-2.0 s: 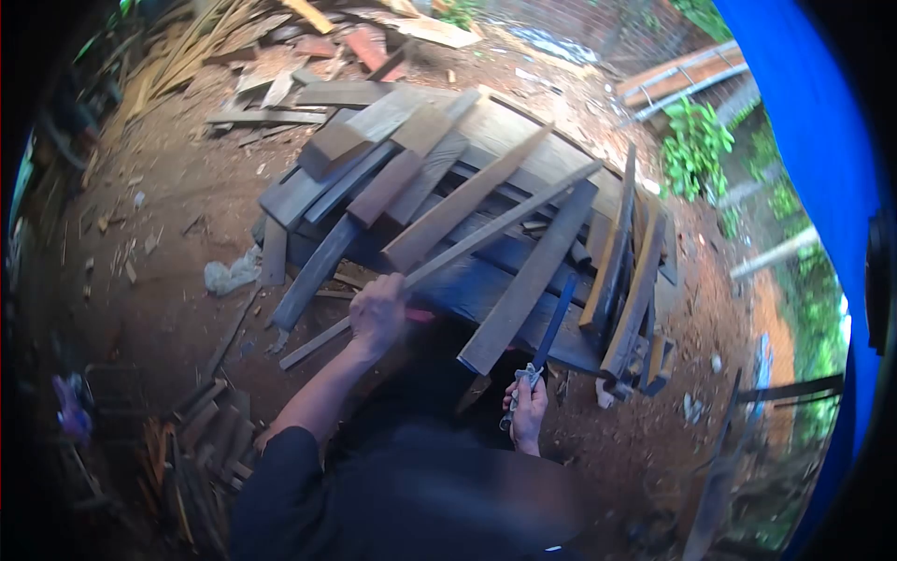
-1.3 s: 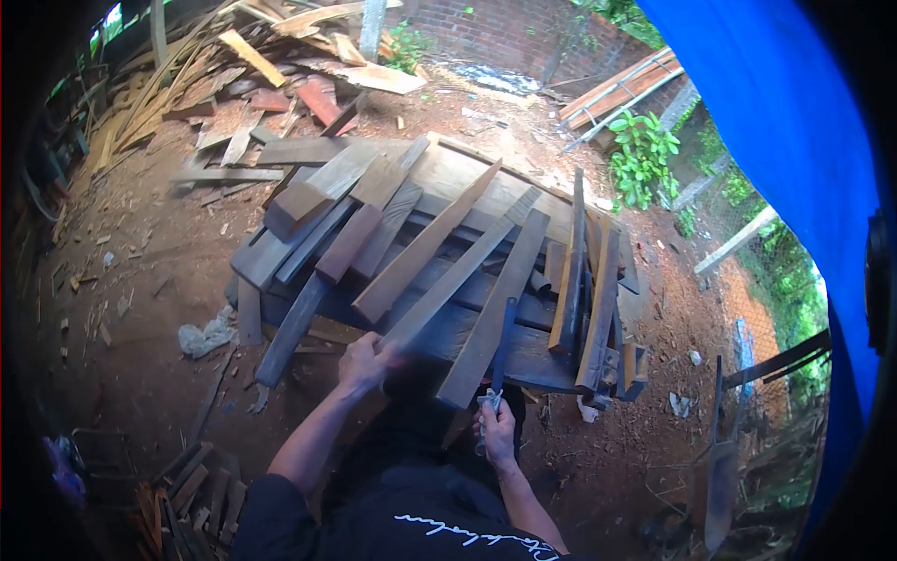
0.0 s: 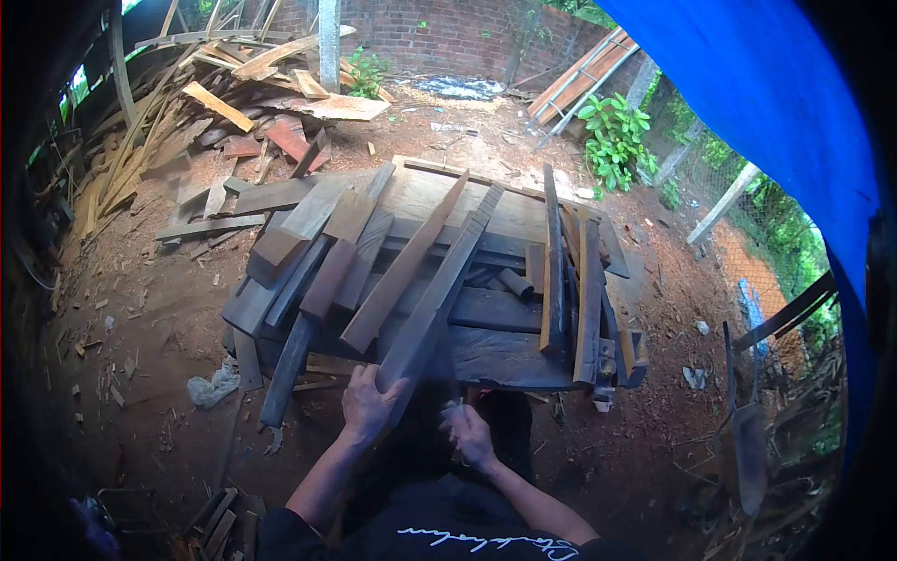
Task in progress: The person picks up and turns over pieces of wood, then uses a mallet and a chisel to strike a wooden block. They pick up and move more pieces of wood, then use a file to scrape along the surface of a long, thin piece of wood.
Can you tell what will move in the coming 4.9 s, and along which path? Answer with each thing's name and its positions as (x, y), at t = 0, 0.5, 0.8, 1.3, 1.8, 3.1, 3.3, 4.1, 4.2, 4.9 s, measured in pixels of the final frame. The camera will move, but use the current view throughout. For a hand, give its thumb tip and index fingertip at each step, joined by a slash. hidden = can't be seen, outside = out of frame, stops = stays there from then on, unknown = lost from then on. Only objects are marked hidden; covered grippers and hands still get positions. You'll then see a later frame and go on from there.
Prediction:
flat metal file with wrapped handle: (450, 381) (492, 389) (512, 380) (529, 392) (521, 399) (501, 399) (503, 399) (503, 393) stops
long thin dark wood strip: (423, 311) (426, 319) (426, 319) (426, 319) (426, 319) (426, 319) (426, 319) (404, 313) (395, 305) (353, 288)
shorter wide dark plank: (433, 325) (436, 328) (436, 328) (436, 328) (436, 328) (436, 328) (436, 328) (416, 316) (409, 309) (384, 291)
left hand: (403, 382)/(379, 372) (409, 369)/(380, 336) (387, 322)/(369, 293) (380, 313)/(385, 315) (394, 324)/(392, 322) (429, 345)/(409, 311) (400, 325)/(380, 303) (425, 332)/(410, 295) (414, 327)/(401, 289) (380, 302)/(374, 268)
right hand: (455, 412)/(447, 414) (488, 424)/(478, 424) (502, 427)/(493, 423) (518, 436)/(510, 430) (514, 442)/(507, 436) (501, 438)/(492, 438) stops

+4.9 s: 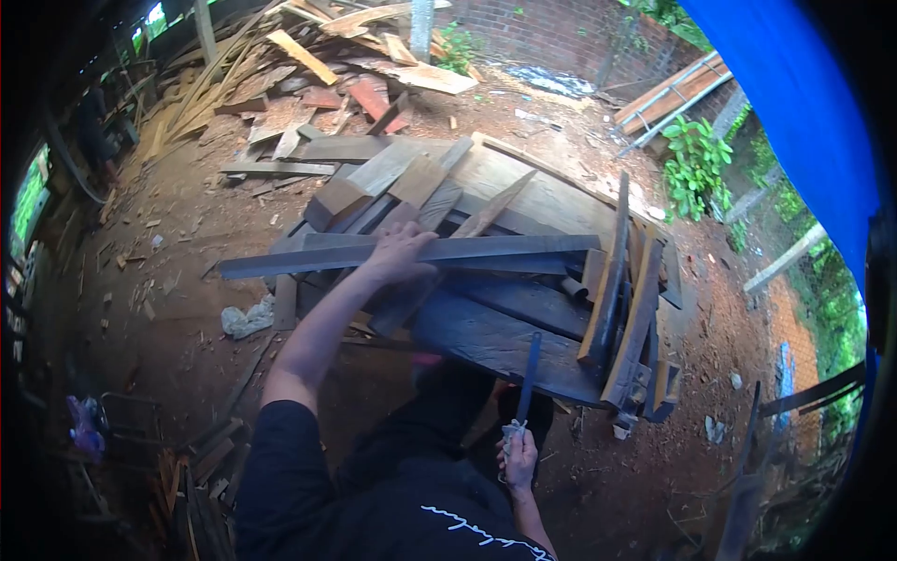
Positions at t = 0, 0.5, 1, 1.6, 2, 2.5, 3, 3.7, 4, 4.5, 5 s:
flat metal file with wrapped handle: (527, 391) (510, 339) (461, 272) (456, 275) (446, 243) (447, 249) (450, 259) (441, 219) (451, 262) (448, 251) (446, 238)
shorter wide dark plank: (437, 262) (445, 262) (459, 249) stops
left hand: (430, 272)/(432, 237) (434, 268)/(434, 243) (429, 243)/(427, 236) (436, 223)/(425, 228) stops
right hand: (517, 432)/(507, 432) (507, 388)/(502, 390) (467, 318)/(469, 320) (464, 313)/(468, 315) (457, 294)/(460, 294) (458, 296)/(462, 296) (455, 300)/(460, 298) (451, 273)/(454, 270) (457, 308)/(462, 306) (457, 302)/(460, 299) (455, 286)/(460, 284)

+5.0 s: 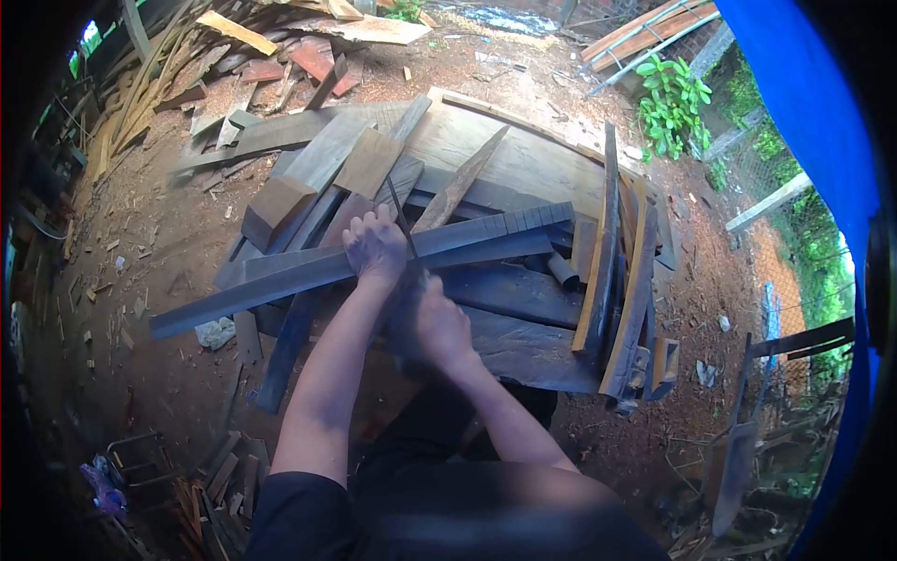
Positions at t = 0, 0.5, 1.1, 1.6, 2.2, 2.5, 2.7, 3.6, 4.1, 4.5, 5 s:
flat metal file with wrapped handle: (409, 238) (403, 223) (413, 244) (415, 254) (398, 205) (402, 210) (406, 222) (397, 200) (394, 195) (399, 207) (399, 208)
long thin dark wood strip: (364, 261) (360, 260) (360, 251) (369, 244) stops
left hand: (388, 223)/(385, 223) (388, 221)/(385, 222) (384, 206)/(379, 207) (390, 208)/(381, 217) (393, 204)/(382, 213) (393, 206)/(380, 220) (390, 211)/(377, 230) stops
right hand: (428, 297)/(433, 292) (423, 281)/(428, 278) (438, 300)/(446, 300) (433, 313)/(441, 310) (413, 259)/(421, 256) (415, 269)/(423, 270) (421, 282)/(430, 285) (417, 256)/(423, 259) (412, 247)/(419, 250) (419, 261)/(426, 264) (418, 257)/(426, 261)

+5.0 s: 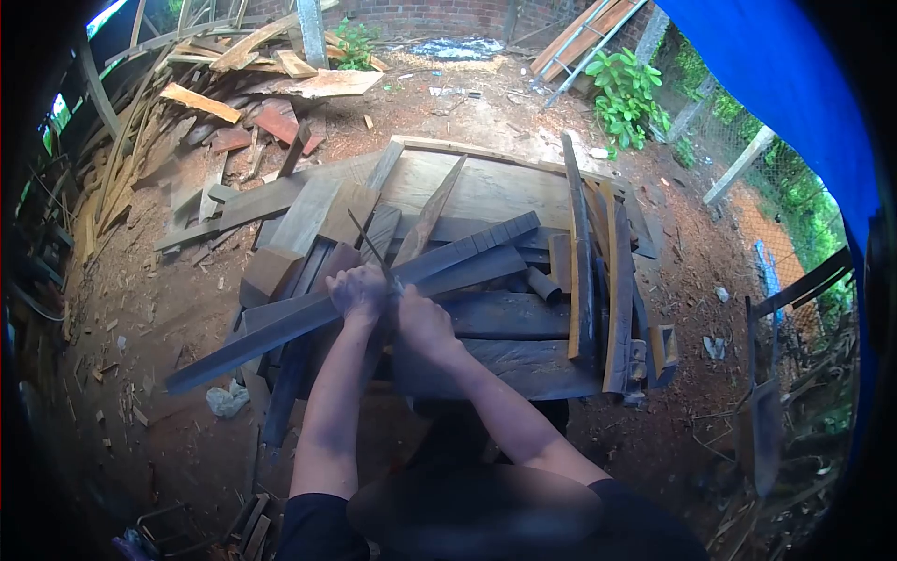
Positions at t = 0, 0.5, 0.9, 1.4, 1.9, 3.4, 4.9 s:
flat metal file with wrapped handle: (380, 259) (379, 258) (386, 268) (384, 266) (384, 265) (387, 272) (392, 278)
right hand: (405, 302)/(413, 303) (407, 305)/(415, 307) (414, 317)/(422, 318) (411, 316)/(420, 317) (411, 314)/(420, 316) (414, 319)/(423, 321) (416, 324)/(425, 327)

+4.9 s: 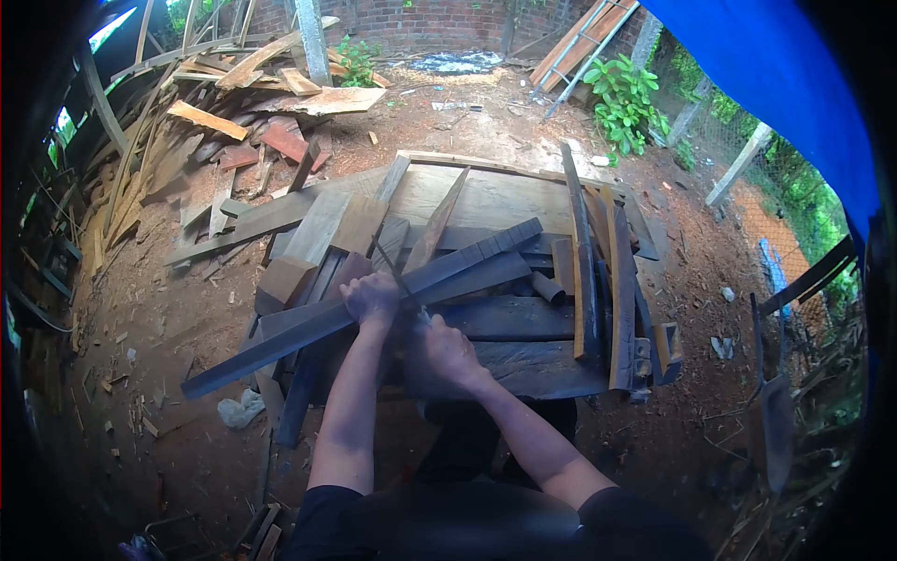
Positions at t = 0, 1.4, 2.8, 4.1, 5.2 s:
flat metal file with wrapped handle: (402, 283) (415, 301) (398, 274) (412, 296) (394, 269)
right hand: (426, 327)/(435, 330) (437, 347)/(446, 350) (422, 318)/(430, 322) (437, 341)/(446, 344) (420, 312)/(428, 314)

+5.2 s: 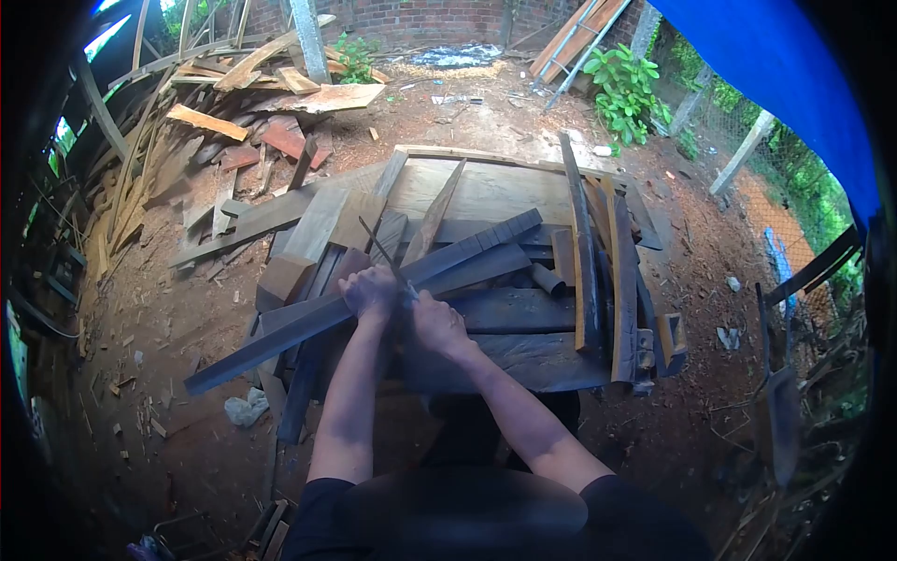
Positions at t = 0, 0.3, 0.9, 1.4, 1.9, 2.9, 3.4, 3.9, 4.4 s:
flat metal file with wrapped handle: (391, 264) (408, 292) (410, 294) (412, 300) (411, 296) (400, 276) (406, 287) (413, 302) (402, 282)
right hand: (417, 306)/(426, 308) (433, 338)/(441, 340) (434, 342)/(441, 343) (436, 347)/(443, 350) (430, 341)/(438, 344) (422, 321)/(431, 324) (428, 329)/(434, 334) (432, 348)/(439, 351) (422, 328)/(428, 332)

